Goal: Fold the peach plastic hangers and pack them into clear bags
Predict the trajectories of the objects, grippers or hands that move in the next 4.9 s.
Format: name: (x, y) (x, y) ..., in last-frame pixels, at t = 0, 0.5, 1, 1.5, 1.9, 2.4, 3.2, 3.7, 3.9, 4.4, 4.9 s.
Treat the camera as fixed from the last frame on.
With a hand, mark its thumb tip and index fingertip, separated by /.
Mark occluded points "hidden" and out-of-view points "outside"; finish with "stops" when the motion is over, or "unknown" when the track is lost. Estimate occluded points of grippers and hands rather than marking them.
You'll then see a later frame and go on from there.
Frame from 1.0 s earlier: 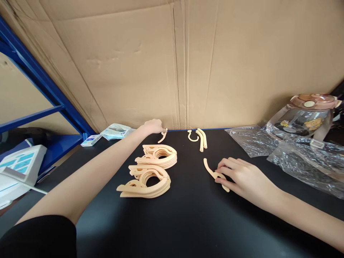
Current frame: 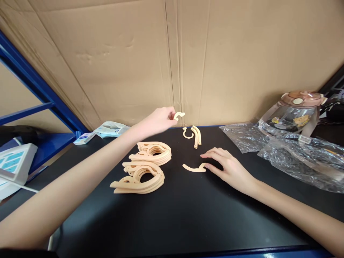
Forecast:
short peach hanger piece with notch: (198, 169) (198, 168) (198, 168) (198, 168) (196, 168) (195, 170) (201, 165) (199, 160) (199, 160) (196, 156) (195, 156)
short peach hanger piece with notch: (176, 116) (204, 190) (202, 181) (201, 173) (197, 172) (195, 173) (202, 169) (199, 164) (199, 164) (195, 160) (195, 160)
long curved peach hanger arm: (196, 136) (196, 136) (196, 136) (196, 136) (196, 136) (196, 136) (196, 136) (196, 136) (196, 136) (195, 136) (208, 136)
long curved peach hanger arm: (199, 134) (199, 134) (199, 134) (199, 134) (199, 134) (199, 134) (199, 134) (199, 134) (199, 134) (198, 134) (209, 134)
left hand: (176, 124)/(175, 123) (194, 185)/(201, 188) (197, 178)/(199, 184) (190, 195)/(196, 184) (126, 212)/(140, 211) (151, 209)/(154, 212) (195, 182)/(201, 170) (196, 181)/(199, 167) (196, 181)/(198, 167) (197, 182)/(195, 161) (198, 183)/(195, 163)
right hand: (207, 163)/(201, 159) (213, 177)/(200, 169) (210, 188)/(208, 178) (213, 169)/(213, 174) (207, 165)/(206, 168) (205, 168)/(206, 170) (212, 165)/(209, 163) (210, 167)/(203, 167) (209, 166)/(204, 167) (196, 140)/(198, 132) (213, 140)/(210, 139)

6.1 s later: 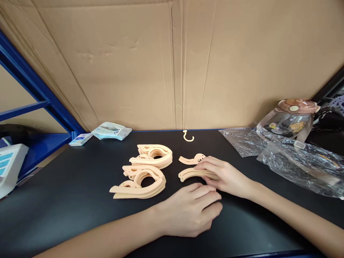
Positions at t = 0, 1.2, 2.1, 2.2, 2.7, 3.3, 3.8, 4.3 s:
long curved peach hanger arm: (198, 175) (202, 183) (205, 184) (205, 184) (210, 184) stops
long curved peach hanger arm: (197, 171) (202, 177) (203, 178) (203, 177) (211, 178) stops
peach hanger hook: (187, 137) (186, 137) (216, 139) (217, 143) (214, 156) (211, 165) (213, 167) (212, 162)
left hand: (214, 215)/(220, 206) (186, 181)/(195, 172) (184, 181)/(191, 183) (185, 181)/(191, 184) (196, 177)/(195, 168) (201, 184)/(205, 184) (202, 185)/(206, 183) (196, 181)/(206, 178)
right hand: (206, 176)/(194, 172) (190, 141)/(191, 141) (225, 141)/(223, 145) (226, 141)/(222, 146) (218, 156)/(214, 159) (217, 160)/(211, 160) (217, 161)/(208, 157) (212, 161)/(207, 154)

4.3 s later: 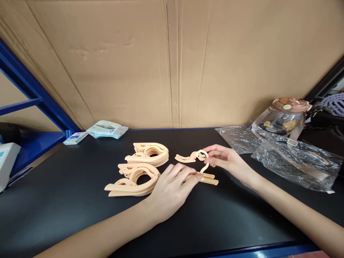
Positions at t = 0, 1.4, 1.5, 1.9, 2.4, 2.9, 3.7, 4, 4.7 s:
long curved peach hanger arm: (206, 181) (198, 172) (198, 173) (195, 172) (195, 172) (195, 172) (195, 172) (198, 173) (206, 182)
long curved peach hanger arm: (205, 175) (197, 168) (197, 168) (194, 167) stops
peach hanger hook: (206, 159) (212, 157) (212, 157) (211, 158) (210, 158) (210, 157) (212, 150) (218, 145) (221, 137)
left hand: (190, 179)/(200, 175) (184, 170)/(190, 170) (185, 170)/(190, 169) (208, 212)/(215, 197) (209, 219)/(217, 201) unknown
right hand: (207, 159)/(202, 152) (215, 153)/(209, 146) (214, 153)/(209, 146) (210, 154)/(208, 149) (212, 158)/(206, 158) (213, 161)/(208, 160) (214, 155)/(210, 156) (218, 148)/(215, 149) (213, 150)/(213, 149)

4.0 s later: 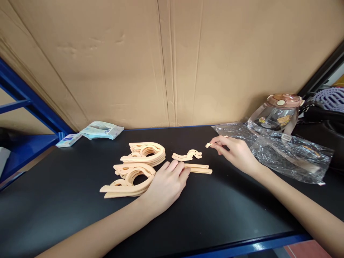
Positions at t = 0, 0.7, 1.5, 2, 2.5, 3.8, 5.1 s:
long curved peach hanger arm: (194, 171) (202, 179) (211, 194) (193, 206) (191, 195) (198, 190) (197, 185)
peach hanger hook: (214, 143) (216, 134) (212, 139) (210, 144) (205, 157) (199, 170) (204, 166)
left hand: (185, 175)/(187, 172) (187, 181)/(196, 178) (196, 179)/(197, 172) (199, 176)/(203, 178) (198, 194)/(204, 186) (203, 195)/(200, 195) (201, 189)/(203, 180)
right hand: (213, 145)/(211, 146) (209, 147)/(209, 147) (216, 140)/(213, 141) (212, 142)/(209, 144) (204, 159)/(199, 155) (201, 174)/(195, 164) (202, 169)/(203, 163)

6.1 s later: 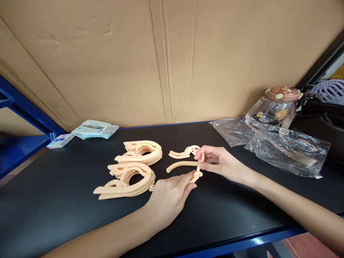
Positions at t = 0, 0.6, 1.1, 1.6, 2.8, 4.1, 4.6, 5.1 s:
long curved peach hanger arm: (192, 180) (184, 196) (195, 185) (186, 197) (185, 199) stops
peach hanger hook: (200, 162) (197, 177) (202, 164) (202, 162) (201, 165) stops
left hand: (193, 182)/(195, 175) (182, 177)/(190, 175) (191, 183)/(199, 178) (142, 189)/(138, 180) (141, 190)/(141, 186) (149, 183)/(146, 187) (148, 181)/(146, 188) (131, 203)/(133, 187)
right hand: (197, 165)/(199, 162) (195, 177)/(192, 174) (199, 167)/(197, 163) (199, 163)/(197, 161) (197, 164)/(195, 164) stops

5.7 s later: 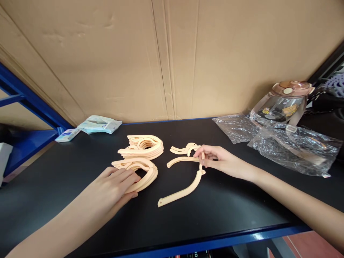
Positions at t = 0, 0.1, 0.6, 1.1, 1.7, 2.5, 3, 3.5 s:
stack of folded peach hangers: (133, 176) (134, 176) (131, 178) (132, 179) (133, 177) (133, 176) (142, 178) (143, 175)
left hand: (136, 188)/(138, 188) (134, 191)/(138, 181) (110, 194)/(109, 163) (109, 189)/(115, 162) (113, 186)/(118, 164) (111, 190)/(113, 160) (146, 192)/(163, 159) (149, 182)/(159, 166)

